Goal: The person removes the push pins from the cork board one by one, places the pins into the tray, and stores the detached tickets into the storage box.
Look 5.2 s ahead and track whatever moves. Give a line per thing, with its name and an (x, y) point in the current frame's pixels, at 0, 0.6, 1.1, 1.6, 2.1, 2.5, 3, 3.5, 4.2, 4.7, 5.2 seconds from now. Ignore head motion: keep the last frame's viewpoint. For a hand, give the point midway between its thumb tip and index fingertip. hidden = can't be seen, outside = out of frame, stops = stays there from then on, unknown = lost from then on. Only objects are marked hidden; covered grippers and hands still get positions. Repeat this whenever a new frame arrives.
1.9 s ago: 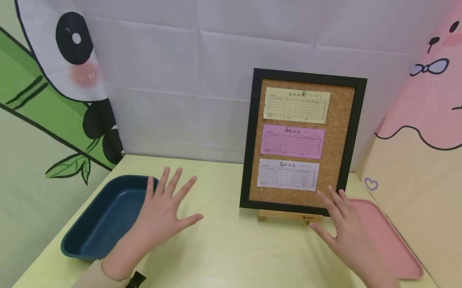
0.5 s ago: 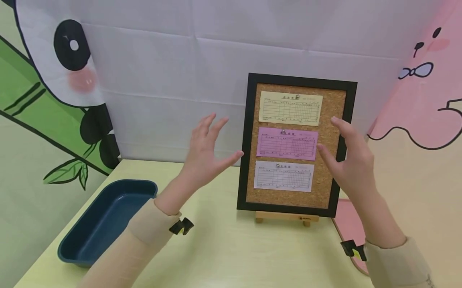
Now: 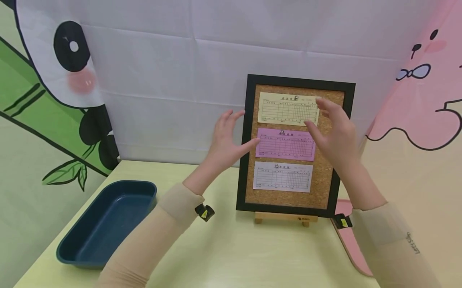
left hand: (245, 125) (254, 125) (257, 129) (257, 127) (259, 120) stops
right hand: (304, 111) (294, 100) (291, 100) (289, 100) (287, 100) (289, 99) stops

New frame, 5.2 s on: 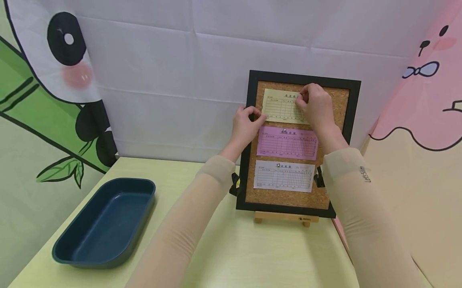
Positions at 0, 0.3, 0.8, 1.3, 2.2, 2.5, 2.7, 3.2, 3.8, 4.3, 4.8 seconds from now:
yellow paper ticket: (292, 107) (291, 107) (291, 107) (291, 107) (289, 106) (283, 103) (279, 104) (273, 105) (263, 110) (247, 116) (221, 126)
small metal push pin: (300, 94) (301, 94) (300, 94) (301, 94) (304, 95) (307, 98) (309, 101) (315, 109) (331, 122) (349, 139) (361, 156)
left hand: (257, 117) (257, 117) (257, 117) (257, 117) (255, 116) (247, 114) (243, 114) (237, 115) (223, 119) (202, 125) (174, 133)
right hand: (295, 94) (295, 95) (295, 96) (295, 95) (298, 94) (302, 98) (304, 102) (310, 109) (327, 122) (346, 139) (359, 157)

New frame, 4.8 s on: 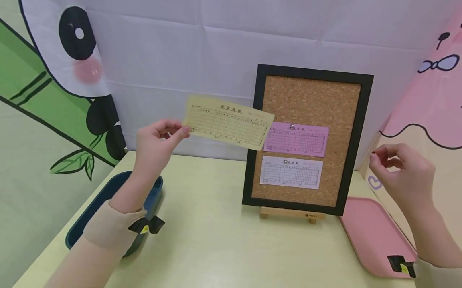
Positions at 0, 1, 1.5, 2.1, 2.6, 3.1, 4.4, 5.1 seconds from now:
yellow paper ticket: (228, 122) (163, 154) (139, 166) (121, 181) (117, 194) (120, 203) (131, 214) (132, 217)
small metal push pin: (372, 154) (380, 189) (380, 199) (378, 202) (371, 203) (366, 208) (356, 217) (357, 218)
left hand: (182, 128) (120, 158) (98, 164) (84, 169) (87, 175) (99, 179) (128, 189) (131, 184)
right hand: (370, 155) (377, 192) (376, 202) (373, 204) (366, 206) (359, 210) (349, 219) (349, 219)

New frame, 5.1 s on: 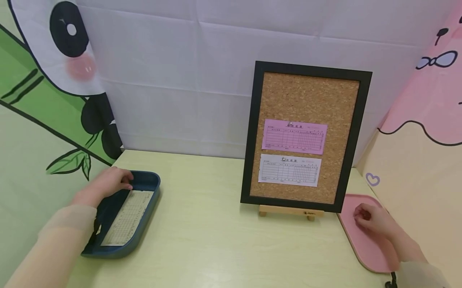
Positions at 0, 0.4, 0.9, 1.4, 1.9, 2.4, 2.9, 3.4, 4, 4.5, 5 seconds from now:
left hand: (128, 184) (130, 179) (135, 172) (142, 164) (146, 159) (159, 154) (181, 153) (207, 151) (235, 155) (250, 155) (257, 155)
right hand: (347, 217) (353, 214) (361, 204) (361, 193) (358, 184) (356, 176) (346, 169) (325, 163) (303, 147) (291, 137) (288, 129)

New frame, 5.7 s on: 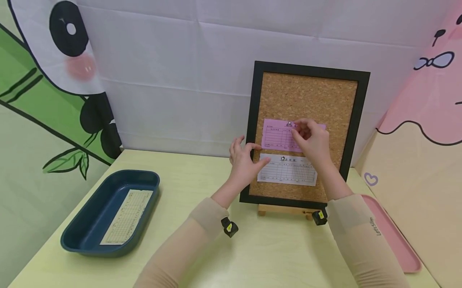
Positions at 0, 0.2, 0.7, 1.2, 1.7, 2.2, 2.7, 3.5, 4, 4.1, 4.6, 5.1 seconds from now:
pink paper ticket: (292, 136) (292, 136) (292, 136) (290, 137) (292, 137) (291, 137) (291, 137) (291, 137) (291, 138) (290, 138) (288, 140) (282, 141)
small metal push pin: (289, 123) (289, 123) (289, 123) (289, 123) (289, 123) (289, 123) (289, 123) (290, 123) (293, 124) (295, 125) (303, 130) (315, 134)
left hand: (258, 153) (259, 153) (260, 149) (258, 149) (258, 148) (258, 148) (259, 148) (258, 148) (259, 148) (259, 149) (253, 148) (246, 148)
right hand: (286, 127) (286, 127) (284, 125) (283, 124) (284, 123) (285, 123) (285, 123) (285, 123) (288, 124) (289, 125) (298, 130) (310, 134)

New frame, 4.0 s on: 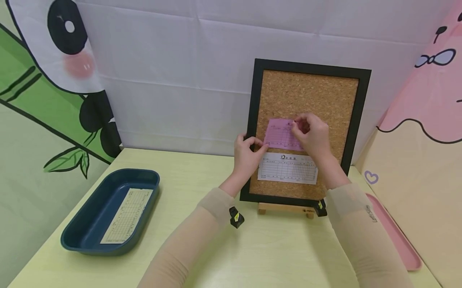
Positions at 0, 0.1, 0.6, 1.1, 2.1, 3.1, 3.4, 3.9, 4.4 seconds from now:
pink paper ticket: (292, 136) (291, 137) (288, 138) (282, 139) (262, 136) (228, 152) (214, 158) (185, 156) (154, 164)
small metal push pin: (294, 122) (295, 123) (304, 128) (316, 133) (351, 144) (373, 163) (376, 171) (376, 181) (373, 193)
left hand: (259, 147) (259, 147) (254, 147) (246, 147) (230, 144) (192, 145) (177, 144) (146, 143) (117, 149)
right hand: (289, 123) (289, 123) (299, 129) (311, 133) (349, 145) (368, 165) (371, 172) (372, 183) (368, 195)

